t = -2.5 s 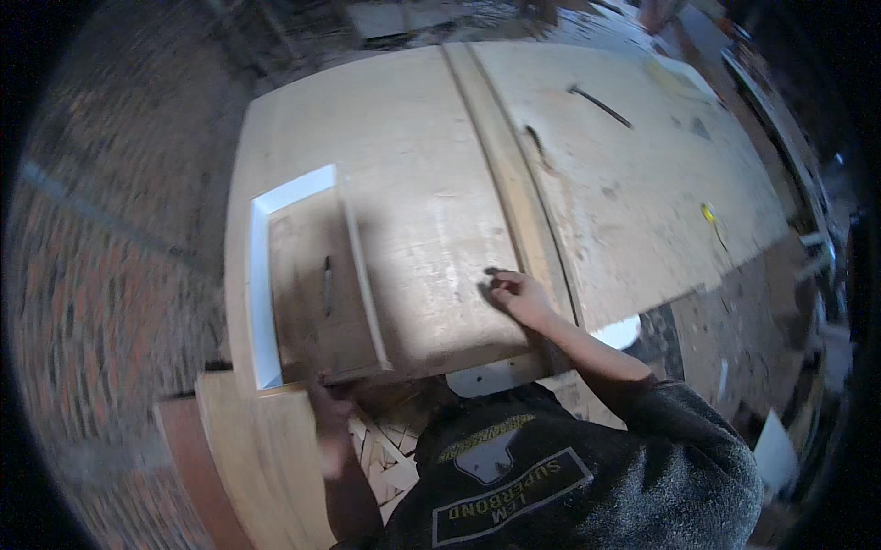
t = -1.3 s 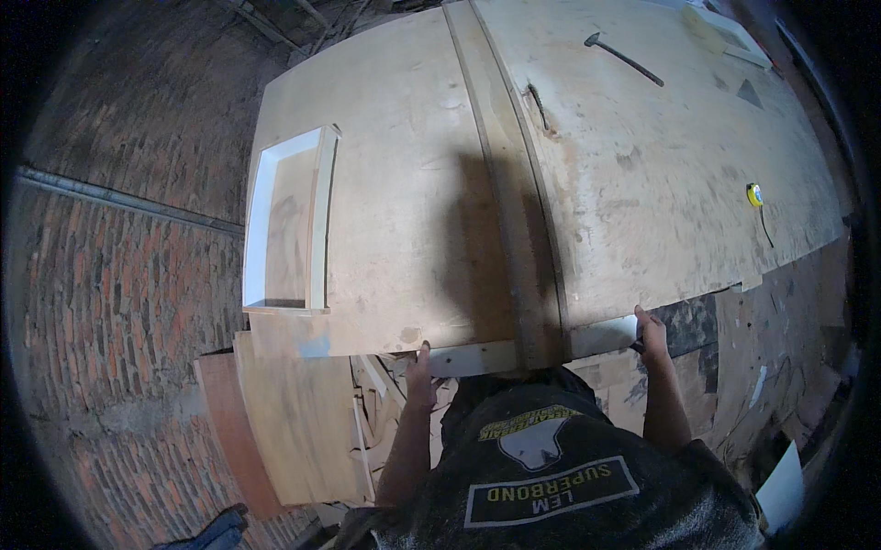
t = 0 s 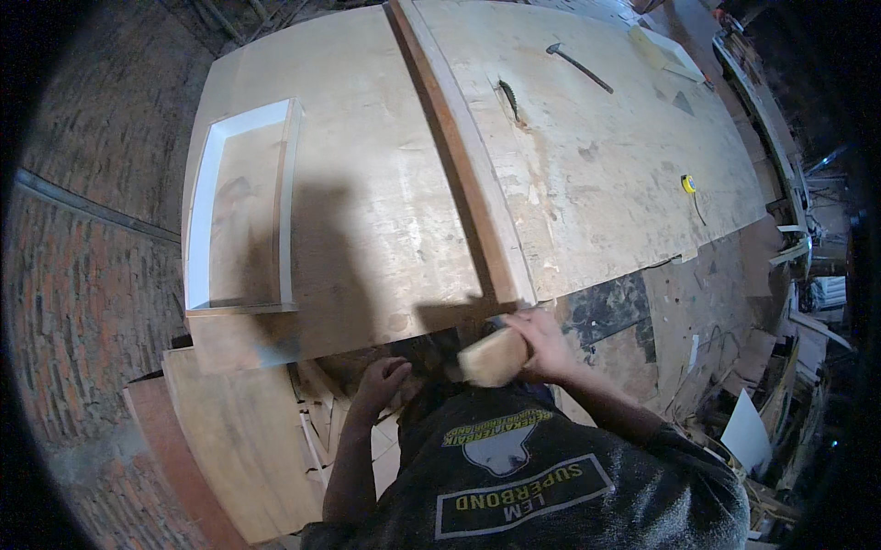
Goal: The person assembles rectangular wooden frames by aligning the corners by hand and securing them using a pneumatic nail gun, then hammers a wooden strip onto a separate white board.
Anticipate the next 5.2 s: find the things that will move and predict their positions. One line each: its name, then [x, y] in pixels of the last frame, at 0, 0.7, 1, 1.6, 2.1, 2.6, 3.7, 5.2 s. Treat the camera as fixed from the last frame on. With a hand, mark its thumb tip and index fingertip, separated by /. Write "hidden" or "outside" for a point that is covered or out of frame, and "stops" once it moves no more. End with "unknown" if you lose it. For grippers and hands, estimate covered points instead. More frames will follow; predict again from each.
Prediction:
long wooden T-square jig with white crosspiece: [468, 172] [436, 137] [436, 137] [436, 137] [436, 137] [436, 137] [436, 137] [432, 155]
hammer with wooden handle: [580, 67] [580, 67] [580, 67] [575, 72] [596, 100] [623, 199] [540, 240] [556, 248]
left hand: [409, 368]/[406, 363] [461, 279]/[427, 269] [511, 247]/[469, 237] [518, 247]/[479, 236] [526, 243]/[488, 233] [526, 259]/[493, 244] [508, 339]/[467, 349] [481, 345]/[480, 336]
right hand: [507, 361]/[509, 317] [587, 205]/[593, 187] [610, 126]/[621, 117] [589, 96]/[591, 91] [604, 138]/[606, 135] [624, 221]/[620, 221] [558, 245]/[549, 234] [572, 265]/[564, 252]

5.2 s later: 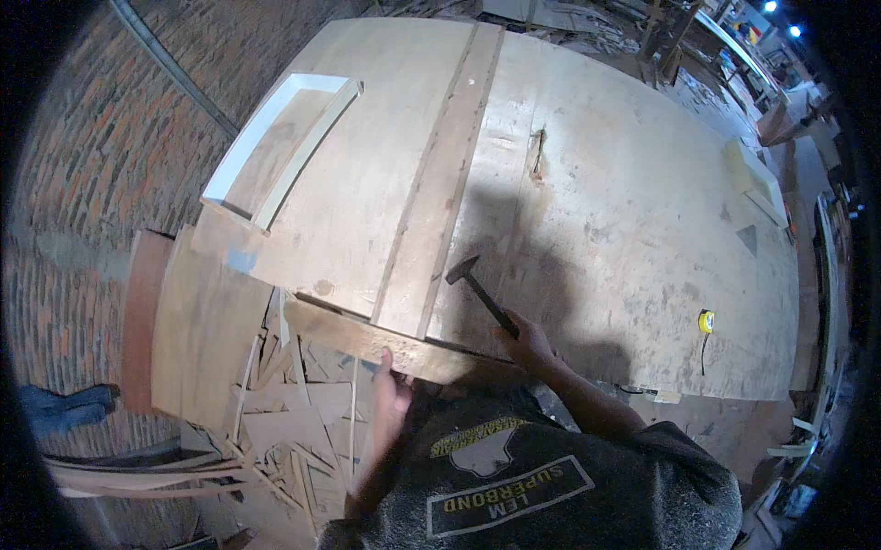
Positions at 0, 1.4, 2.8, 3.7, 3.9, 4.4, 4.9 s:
long wooden T-square jig with white crosspiece: [443, 172] [375, 286] [347, 232] [433, 190] [420, 194] [417, 190] [426, 201]
hammer with wooden handle: [485, 298] [421, 164] [581, 261] [607, 286] stops
left hand: [380, 350]/[391, 345] [311, 506]/[325, 498] [265, 470]/[264, 463] [369, 323]/[381, 299] [370, 338]/[383, 322] [365, 351]/[381, 329] [341, 348]/[328, 335]
right hand: [500, 327]/[503, 311] [435, 194]/[439, 179] [579, 280]/[586, 269] [512, 340]/[503, 335] [476, 358]/[474, 362] [470, 387]/[475, 395] [552, 347]/[555, 337]

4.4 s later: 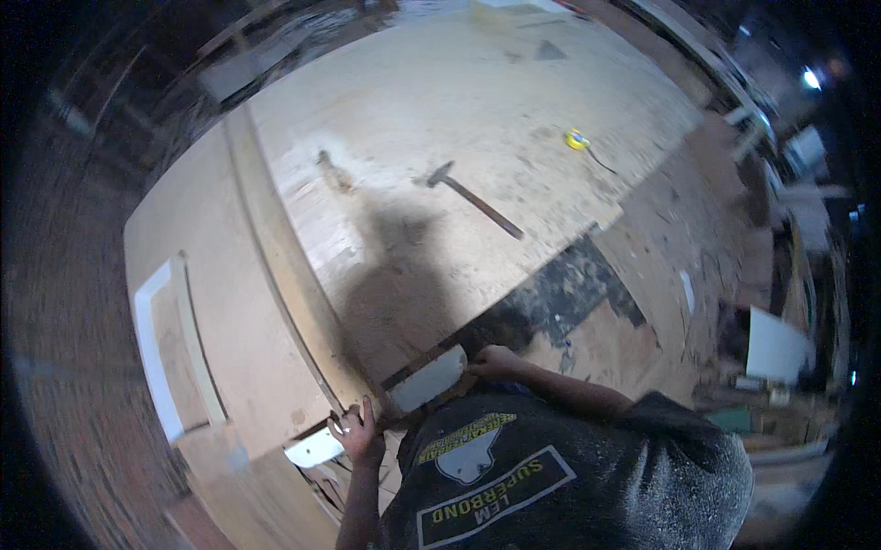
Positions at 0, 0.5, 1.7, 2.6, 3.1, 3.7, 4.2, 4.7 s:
long wooden T-square jig with white crosspiece: [289, 282] [302, 283] [291, 279] [219, 346] [216, 326] [216, 326] [216, 326] [243, 340]
hammer with wooden handle: [476, 201] [476, 201] [476, 201] [476, 201] [474, 194] [564, 194] stops
rectangular wooden frame with white inner sides: [179, 348] [179, 348] [182, 357] [216, 323] [316, 285] [349, 246] [349, 281] [294, 205]
left hand: [373, 424]/[365, 399] [352, 440]/[336, 441] [221, 439]/[214, 433] [239, 468]/[231, 450] [286, 448]/[268, 435] [291, 375]/[274, 354] [241, 357]/[198, 333] [320, 448]/[329, 445]
right hand: [466, 371]/[478, 370] [486, 284]/[482, 274] [447, 366]/[460, 370] [376, 406]/[386, 402] [493, 205]/[500, 193] [460, 116]/[431, 88] [448, 165]/[458, 163] [316, 231]/[332, 190]

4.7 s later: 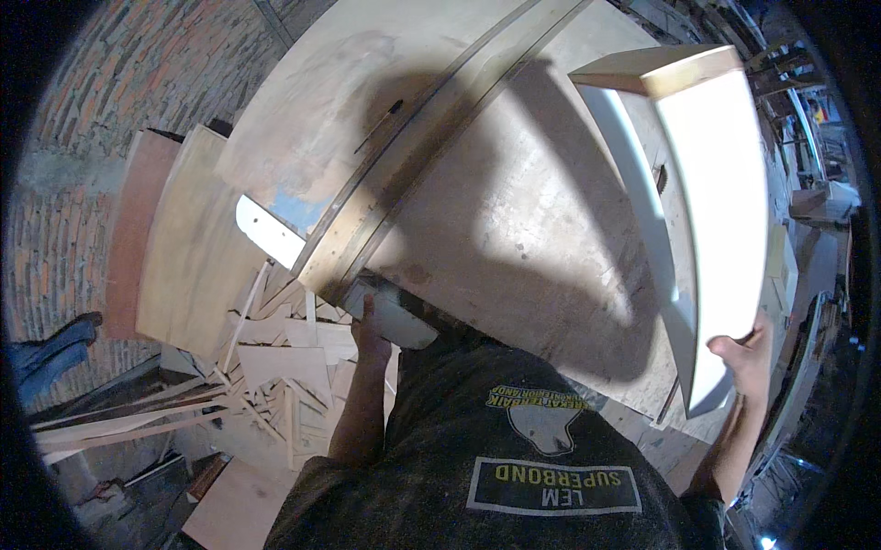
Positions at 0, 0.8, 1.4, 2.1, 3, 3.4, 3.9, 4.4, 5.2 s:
long wooden T-square jig with white crosspiece: [420, 131] [391, 108] [397, 92] [398, 66] [416, 53] [419, 57] [422, 65] [419, 105] [423, 110]
rectangular wooden frame with white inner sides: [674, 227] [595, 166] [589, 127] [584, 116] [587, 119] [588, 122] [594, 108] stops
left hand: [371, 296]/[375, 298] [359, 270]/[361, 260] [333, 271]/[353, 261] [349, 249]/[360, 254] [371, 216]/[364, 231] [378, 219]/[369, 236] [339, 257]/[346, 273] [268, 266]/[288, 276] [270, 206]/[272, 211]
right hand: [712, 346]/[722, 318] [573, 233]/[591, 221] [560, 166]/[571, 149] [566, 138]/[566, 137] [569, 133]/[566, 132] [570, 136]/[566, 136] [559, 222]/[567, 203] [449, 347]/[454, 344] [425, 307]/[426, 309]

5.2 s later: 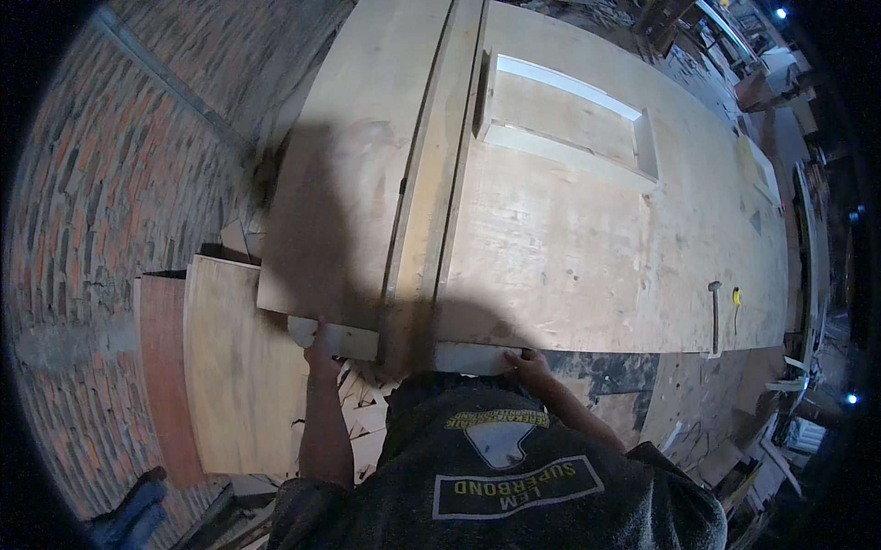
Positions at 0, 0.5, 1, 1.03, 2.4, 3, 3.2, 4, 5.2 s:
long wooden T-square jig with white crosspiece: [434, 179] [449, 172] [448, 175] [444, 177] [450, 173] [429, 146] [449, 132] [456, 154] [456, 154]
hammer with wooden handle: [716, 316] [716, 316] [716, 316] [716, 316] [716, 316] [716, 316] [718, 317] [653, 288] [539, 255]
left hand: [330, 319]/[327, 321] [334, 315]/[336, 329] [333, 318]/[335, 323] [328, 320]/[333, 322] [327, 344]/[349, 324] [347, 338]/[339, 352] [375, 316]/[349, 336] [412, 282]/[371, 277] [467, 303]/[428, 250]
right hand: [510, 352]/[508, 353] [519, 354]/[519, 358] [520, 352]/[521, 357] [520, 352]/[520, 356] [606, 373]/[608, 377] [710, 325]/[723, 331] [710, 314]/[718, 319] [643, 289]/[655, 282] [517, 140]/[523, 109]

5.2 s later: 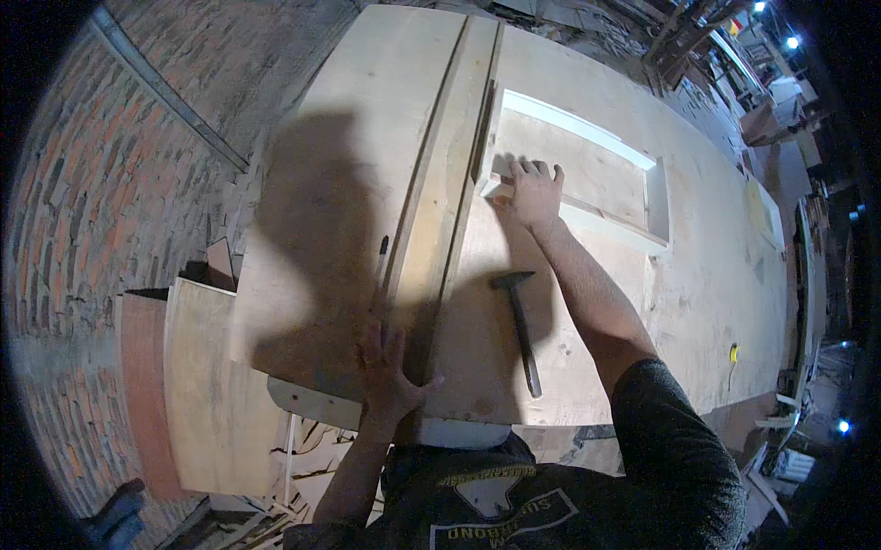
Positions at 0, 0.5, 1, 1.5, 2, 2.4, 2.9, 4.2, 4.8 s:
long wooden T-square jig with white crosspiece: [438, 213] [438, 213] [431, 213] [425, 255] [425, 255] [422, 264] [430, 263] [435, 195] [435, 195]
hammer with wooden handle: [523, 330] [523, 330] [523, 330] [517, 327] [512, 342] [461, 381] [448, 371] [537, 287] [581, 78]
left hand: [440, 379]/[398, 325] [438, 381]/[399, 327] [438, 382]/[401, 330] [428, 376]/[384, 329] [330, 451]/[360, 432] [325, 414]/[347, 380] [328, 417]/[348, 383] [446, 298]/[422, 253] [451, 291]/[424, 245]
right hand: [506, 195]/[514, 158] [493, 198]/[505, 179] [498, 200]/[511, 170] [517, 326]/[531, 321] [512, 342]/[519, 343] [479, 381]/[473, 358] [480, 374]/[454, 353] [535, 332]/[540, 298] [595, 113]/[593, 91]

